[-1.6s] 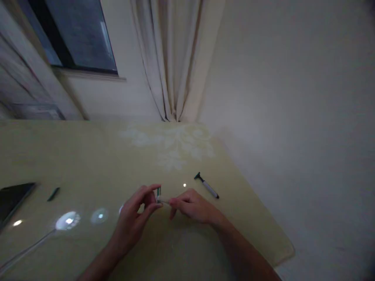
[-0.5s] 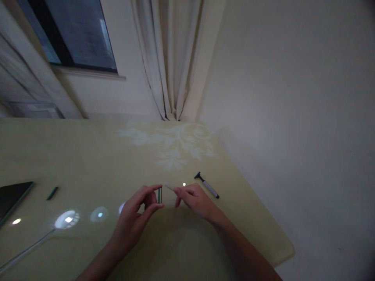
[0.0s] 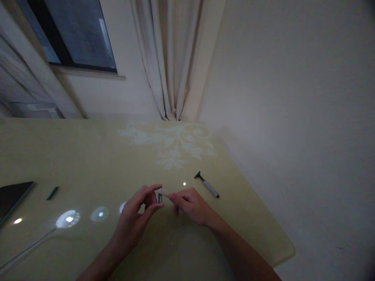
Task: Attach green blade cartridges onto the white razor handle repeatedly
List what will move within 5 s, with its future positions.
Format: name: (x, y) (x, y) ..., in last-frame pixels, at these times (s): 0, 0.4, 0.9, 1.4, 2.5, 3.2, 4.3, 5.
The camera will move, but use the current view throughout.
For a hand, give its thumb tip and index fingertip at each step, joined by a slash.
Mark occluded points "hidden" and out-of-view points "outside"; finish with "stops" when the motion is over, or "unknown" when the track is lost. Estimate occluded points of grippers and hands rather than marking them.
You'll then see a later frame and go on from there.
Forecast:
white toothbrush: (170, 197) (171, 193) (171, 197) (175, 191) (174, 202) (177, 202) (180, 192) (179, 191)
right hand: (170, 193)/(177, 214) (170, 192)/(178, 213) (171, 193)/(176, 215) (173, 190)/(175, 210) (175, 200)/(176, 217) (179, 200)/(178, 215) (180, 191)/(181, 206) (179, 190)/(180, 204)

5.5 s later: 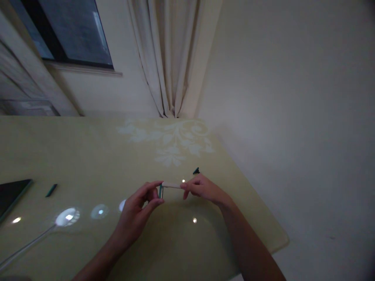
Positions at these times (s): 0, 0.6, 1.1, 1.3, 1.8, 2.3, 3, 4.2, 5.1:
green blade cartridge: (161, 191) (161, 192) (160, 189) (158, 189) (159, 189) (158, 190) (156, 189) (157, 189) (154, 187)
left hand: (161, 196)/(163, 184) (161, 196)/(163, 183) (159, 195)/(161, 182) (159, 194)/(161, 181) (159, 194)/(161, 182) (158, 194)/(160, 182) (156, 194)/(158, 182) (157, 193)/(158, 181) (154, 192)/(155, 180)
right hand: (179, 185)/(183, 199) (177, 189)/(182, 203) (178, 190)/(183, 206) (179, 193)/(184, 207) (179, 189)/(183, 207) (180, 187)/(185, 203) (180, 185)/(193, 198) (178, 183)/(191, 198) (180, 180)/(192, 196)

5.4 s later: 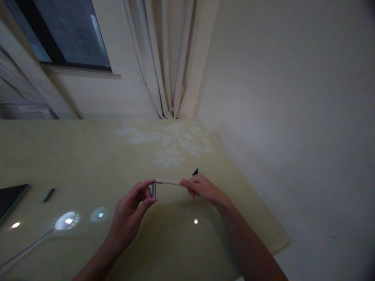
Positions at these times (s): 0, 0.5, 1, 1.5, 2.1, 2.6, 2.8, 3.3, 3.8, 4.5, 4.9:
white toothbrush: (176, 183) (173, 192) (174, 193) (175, 189) (176, 195) (177, 186) (178, 195) (177, 186) (179, 189) (172, 195) (174, 187)
right hand: (179, 182)/(192, 197) (177, 190)/(192, 202) (176, 191)/(192, 202) (178, 190)/(194, 202) (179, 194)/(197, 203) (181, 186)/(198, 199) (180, 195)/(198, 203) (181, 185)/(199, 197) (179, 198)/(197, 199) (181, 191)/(194, 208) (180, 188)/(193, 203)

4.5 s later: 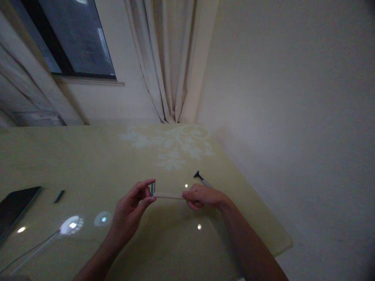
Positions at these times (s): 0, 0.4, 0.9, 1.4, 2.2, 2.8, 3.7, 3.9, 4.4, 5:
green blade cartridge: (152, 189) (155, 189) (155, 189) (152, 191) (155, 191) (156, 189) (155, 188) (164, 190) (186, 184) (193, 179)
white toothbrush: (175, 197) (177, 189) (177, 191) (174, 197) (176, 189) (177, 194) (187, 170) (202, 167) stops
left hand: (154, 193)/(155, 182) (154, 194)/(156, 182) (156, 194)/(158, 181) (154, 196)/(155, 184) (156, 195)/(158, 183) (155, 194)/(158, 182) (156, 193)/(157, 181) (164, 196)/(164, 184) (189, 191)/(188, 182) (196, 184)/(193, 175)
right hand: (183, 193)/(196, 209) (182, 189)/(195, 205) (181, 189)/(195, 205) (179, 194)/(190, 210) (181, 187)/(189, 204) (181, 191)/(189, 206) (193, 171)/(191, 185) (199, 163)/(197, 167) (197, 177)/(203, 178) (198, 176)/(202, 176)

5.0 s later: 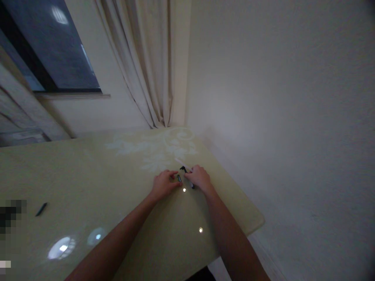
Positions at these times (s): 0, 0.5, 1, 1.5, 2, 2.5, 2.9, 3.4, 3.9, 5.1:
green blade cartridge: (179, 178) (179, 178) (179, 178) (179, 178) (179, 178) (179, 178) (179, 178) (149, 190) (127, 196) (118, 196)
white toothbrush: (188, 168) (185, 168) (189, 164) (191, 163) (191, 170) (191, 171) (189, 172) (180, 176) (152, 184) (136, 190)
white razor handle: (190, 182) (190, 182) (190, 182) (190, 182) (190, 182) (190, 182) (188, 180) (183, 182) (151, 191) (166, 179)
dark blade cartridge: (182, 168) (182, 168) (182, 168) (182, 168) (182, 168) (182, 168) (179, 169) (172, 174) (142, 180) (155, 165)
left hand: (182, 182)/(180, 174) (165, 191)/(172, 191) (169, 199)/(172, 203) (173, 184)/(174, 190) (156, 189)/(151, 209) (163, 183)/(169, 183) (181, 182)/(179, 174) (151, 192)/(150, 188) (131, 198)/(131, 193) (146, 209)/(151, 203)
right hand: (185, 175)/(190, 174) (182, 171)/(189, 175) (188, 165)/(188, 173) (192, 166)/(190, 170) (194, 175)/(193, 175) (192, 173)/(194, 174) (186, 173)/(191, 173) (182, 180)/(182, 173) (152, 186)/(155, 181) (161, 172)/(169, 175)

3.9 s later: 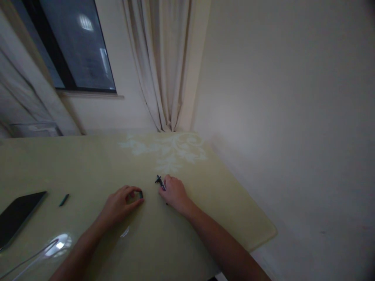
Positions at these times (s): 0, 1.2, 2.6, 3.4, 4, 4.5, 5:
white toothbrush: (163, 186) (149, 190) (147, 183) stops
white razor handle: (163, 192) (182, 182) (172, 192) (168, 197) stops
dark blade cartridge: (158, 180) (174, 168) (161, 187) (157, 195) stops
left hand: (142, 198)/(141, 193) (156, 211)/(161, 204) (162, 205)/(160, 183) (164, 210)/(165, 190) (165, 211)/(166, 192) stops
right hand: (162, 188)/(164, 184) (174, 174)/(180, 179) (170, 187)/(167, 206) (167, 196)/(167, 214) (166, 197)/(168, 215) (165, 199)/(168, 216) (164, 201)/(169, 217)

